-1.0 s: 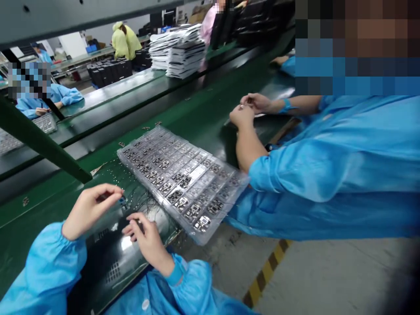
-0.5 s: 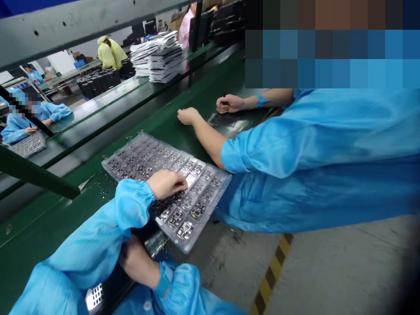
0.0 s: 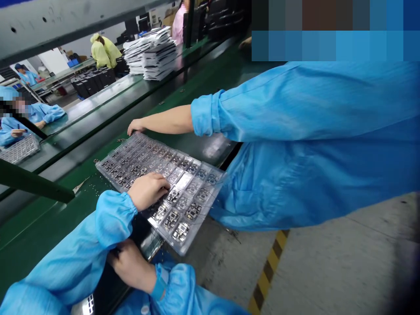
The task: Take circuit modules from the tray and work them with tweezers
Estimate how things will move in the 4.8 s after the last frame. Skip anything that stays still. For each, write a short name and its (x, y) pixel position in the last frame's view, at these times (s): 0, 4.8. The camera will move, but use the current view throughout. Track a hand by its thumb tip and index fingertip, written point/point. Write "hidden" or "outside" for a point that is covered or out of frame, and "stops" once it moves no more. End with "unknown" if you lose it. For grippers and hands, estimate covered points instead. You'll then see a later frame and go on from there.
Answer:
right hand: (111, 249)/(99, 248) (68, 289)/(78, 261)

